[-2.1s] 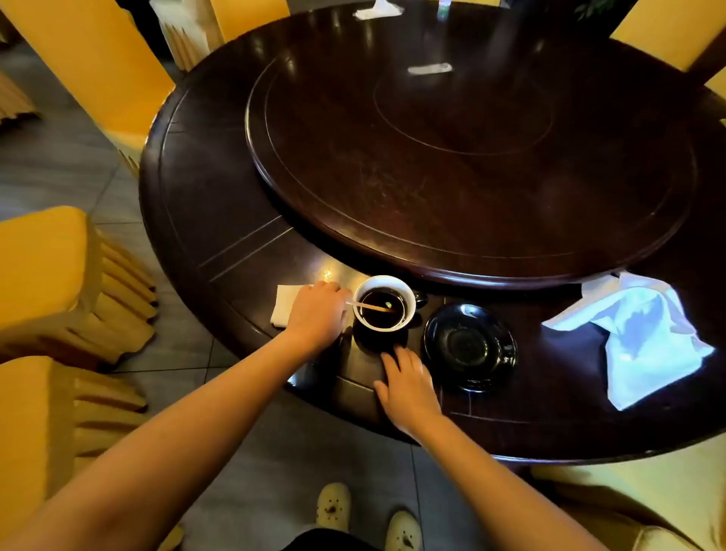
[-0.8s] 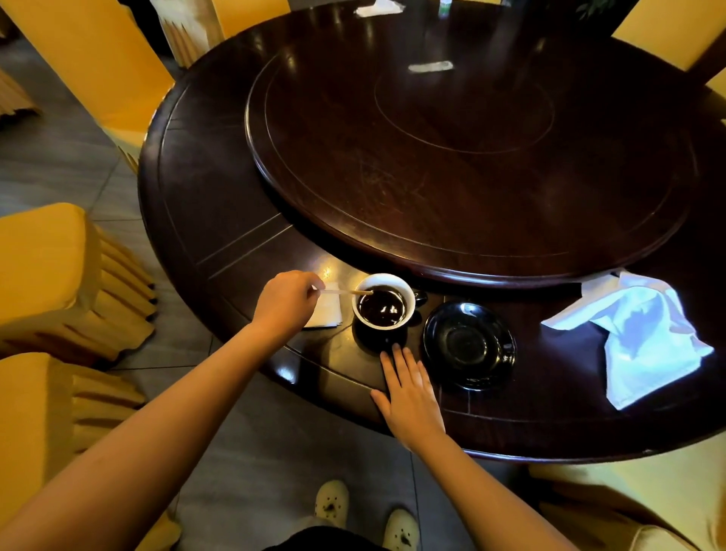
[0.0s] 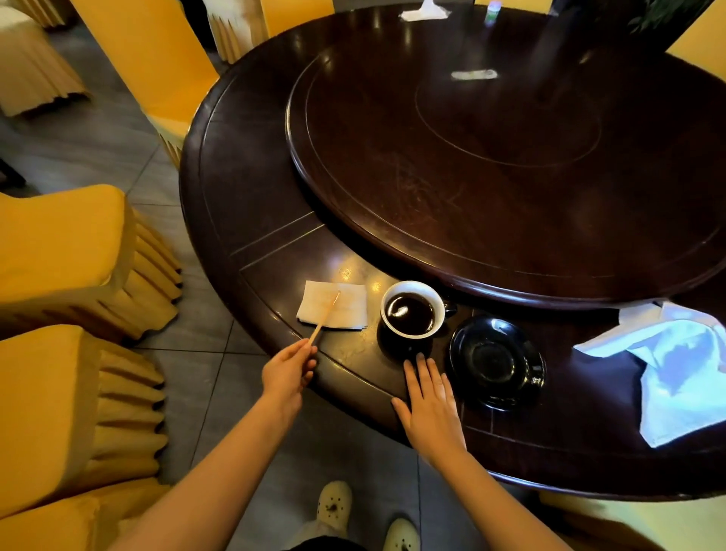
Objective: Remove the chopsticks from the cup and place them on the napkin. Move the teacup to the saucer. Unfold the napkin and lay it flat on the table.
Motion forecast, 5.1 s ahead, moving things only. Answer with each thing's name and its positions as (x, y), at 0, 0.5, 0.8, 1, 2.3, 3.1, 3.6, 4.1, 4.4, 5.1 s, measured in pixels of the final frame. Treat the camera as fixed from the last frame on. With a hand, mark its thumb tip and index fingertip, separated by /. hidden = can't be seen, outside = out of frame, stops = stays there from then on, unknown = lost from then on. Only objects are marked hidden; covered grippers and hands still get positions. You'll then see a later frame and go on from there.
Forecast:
black teacup with white interior: (412, 317) (412, 317) (412, 317) (412, 317) (412, 322) (506, 351) (515, 365) (514, 364) (510, 363) (521, 359)
left hand: (310, 348)/(312, 341) (325, 358)/(321, 352) (357, 367)/(354, 347) (387, 382)/(370, 352) (383, 392)/(367, 363) (397, 388)/(375, 377) (445, 431)/(424, 383) (468, 445)/(429, 385) (460, 442)/(432, 391) (508, 432)/(488, 419)
right hand: (397, 392)/(413, 373) (398, 387)/(413, 370) (395, 388)/(408, 363) (399, 386)/(407, 361) (441, 330)/(440, 329) (539, 367)/(538, 370) (545, 380)/(543, 380) (543, 376)/(537, 370) (550, 391)/(546, 365) (608, 447)/(602, 445)

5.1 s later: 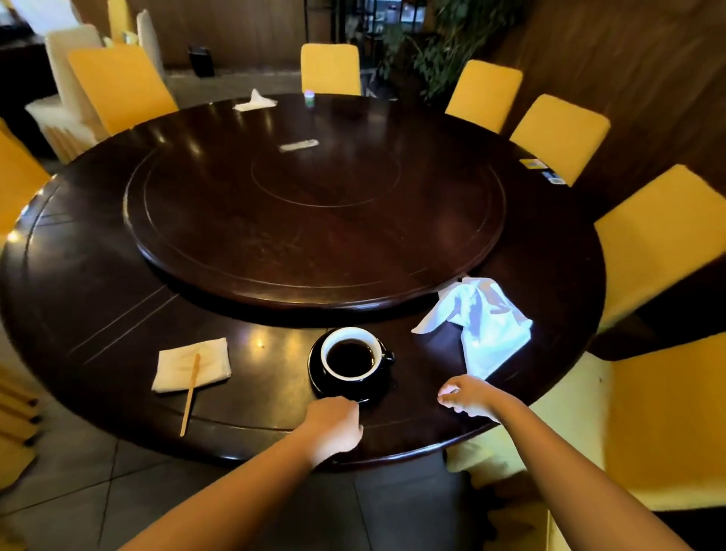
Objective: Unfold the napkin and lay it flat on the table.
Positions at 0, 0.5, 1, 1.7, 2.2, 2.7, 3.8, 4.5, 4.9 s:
white cloth napkin: (482, 320) (482, 320) (489, 324) (556, 289) (577, 269) (578, 256) (547, 257) (431, 249) (427, 258)
left hand: (361, 417)/(348, 414) (454, 362)/(446, 343) (466, 296)/(460, 296) (564, 247)/(543, 243) (579, 198)/(580, 202) (572, 191)/(555, 200) (509, 187)/(497, 205) (355, 186)/(349, 173) (383, 226)/(367, 216)
right hand: (440, 398)/(441, 400) (502, 361)/(504, 340) (518, 334)/(508, 313) (554, 237)/(559, 243) (584, 205)/(578, 205) (662, 193)/(639, 194) (616, 155)/(616, 167) (441, 171)/(438, 163) (406, 220)/(397, 212)

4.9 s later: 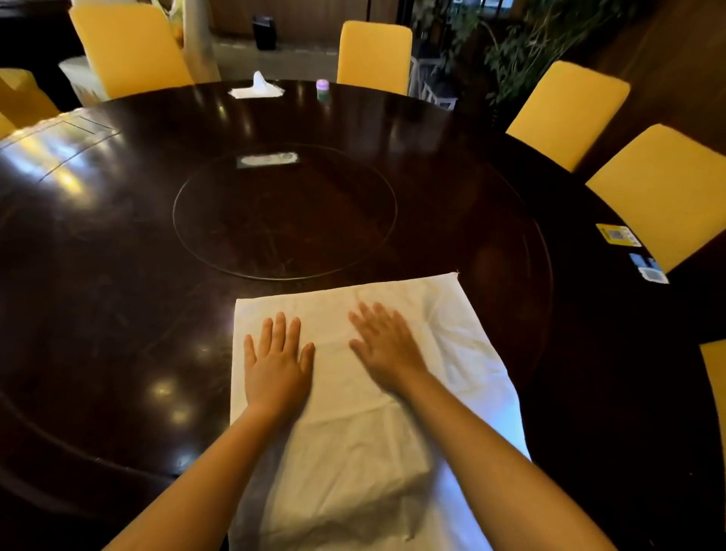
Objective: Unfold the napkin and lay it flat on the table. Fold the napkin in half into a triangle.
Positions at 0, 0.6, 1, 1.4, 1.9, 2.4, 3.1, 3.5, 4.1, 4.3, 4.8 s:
white cloth napkin: (374, 409) (382, 424) (379, 439) (380, 445) (382, 451) (388, 467) (413, 542) outside (316, 485) (313, 452) (319, 427)
left hand: (308, 341)/(292, 312) (353, 511)/(341, 451) outside/(335, 542) outside/(328, 545) outside outside outside outside (244, 380)/(251, 374) (229, 368)/(231, 357) (224, 358)/(236, 360)
right hand: (351, 337)/(351, 309) (358, 519)/(345, 483) outside/(396, 535) outside/(518, 500) outside outside outside (491, 527)/(473, 499) (262, 331)/(262, 334) (242, 327)/(247, 329) (258, 332)/(259, 325)

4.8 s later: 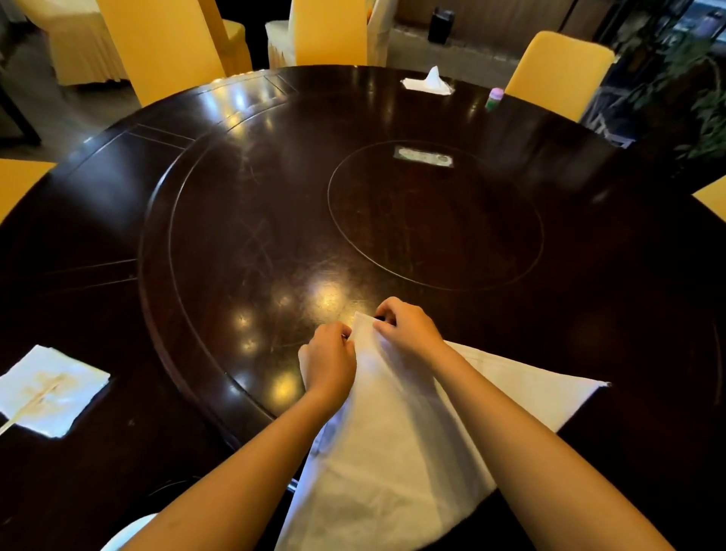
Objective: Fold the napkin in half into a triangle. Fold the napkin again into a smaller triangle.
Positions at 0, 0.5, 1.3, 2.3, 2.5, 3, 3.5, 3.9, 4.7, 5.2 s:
white cloth napkin: (403, 437) (410, 433) (433, 458) outside outside outside outside outside outside outside
left hand: (341, 334)/(351, 340) (344, 329)/(352, 333) (386, 348)/(387, 356) outside outside outside outside outside outside outside
right hand: (376, 322)/(377, 316) (472, 358)/(474, 357) (568, 433)/(575, 431) outside outside outside outside outside outside outside

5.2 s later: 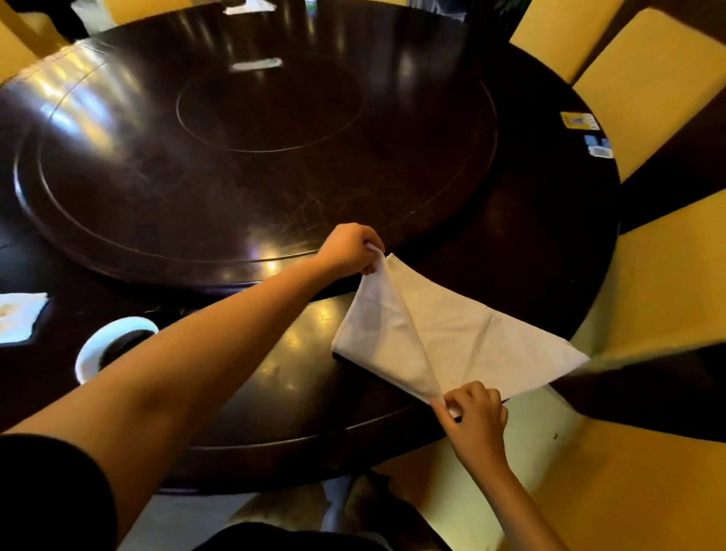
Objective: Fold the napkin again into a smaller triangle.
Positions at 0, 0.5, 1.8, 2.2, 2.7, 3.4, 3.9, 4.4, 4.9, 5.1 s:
white cloth napkin: (442, 337) (445, 337) (461, 341) (424, 328) (419, 335) (421, 337) (428, 347) (414, 359) (415, 361) (418, 363)
left hand: (367, 251)/(378, 251) (353, 342)/(343, 330) (401, 362)/(402, 327) (385, 379)/(371, 347) (382, 378)/(365, 350) (385, 382)/(369, 346) (463, 313)/(492, 295) (471, 293)/(486, 292) (389, 361)/(413, 336) (363, 384)/(382, 355)
right hand: (435, 405)/(445, 414) (442, 401)/(450, 411) (405, 380)/(413, 352) (420, 373)/(424, 337) (479, 344)/(504, 319) (477, 351)/(501, 328) (481, 367)/(498, 354) (486, 362)/(498, 351) (486, 363)/(498, 354) (498, 364)/(500, 351)

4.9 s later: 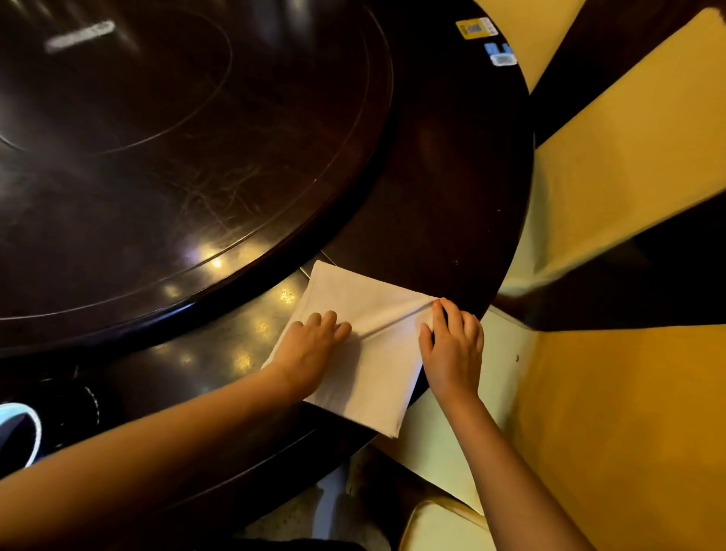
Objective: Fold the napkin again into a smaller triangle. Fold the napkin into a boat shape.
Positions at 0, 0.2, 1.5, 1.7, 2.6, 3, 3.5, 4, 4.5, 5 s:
white cloth napkin: (357, 344) (361, 345) (355, 346) (353, 345) (354, 343) (353, 348) (364, 352) (358, 325) (355, 312) (356, 339)
left hand: (329, 353)/(348, 319) (307, 386)/(321, 349) (312, 383)/(297, 359) (311, 384)/(296, 357) (326, 279)/(337, 253) (323, 277)/(330, 269) (286, 330)/(288, 320) (261, 311)/(269, 293) (259, 298)/(264, 282) (258, 313)/(266, 310)
right hand: (428, 324)/(440, 309) (441, 322)/(441, 306) (337, 275)/(339, 244) (307, 305)/(312, 276) (424, 365)/(434, 360) (400, 410)/(410, 407) (437, 349)/(440, 344) (443, 296)/(440, 290) (432, 297)/(429, 289) (426, 285)/(428, 288)

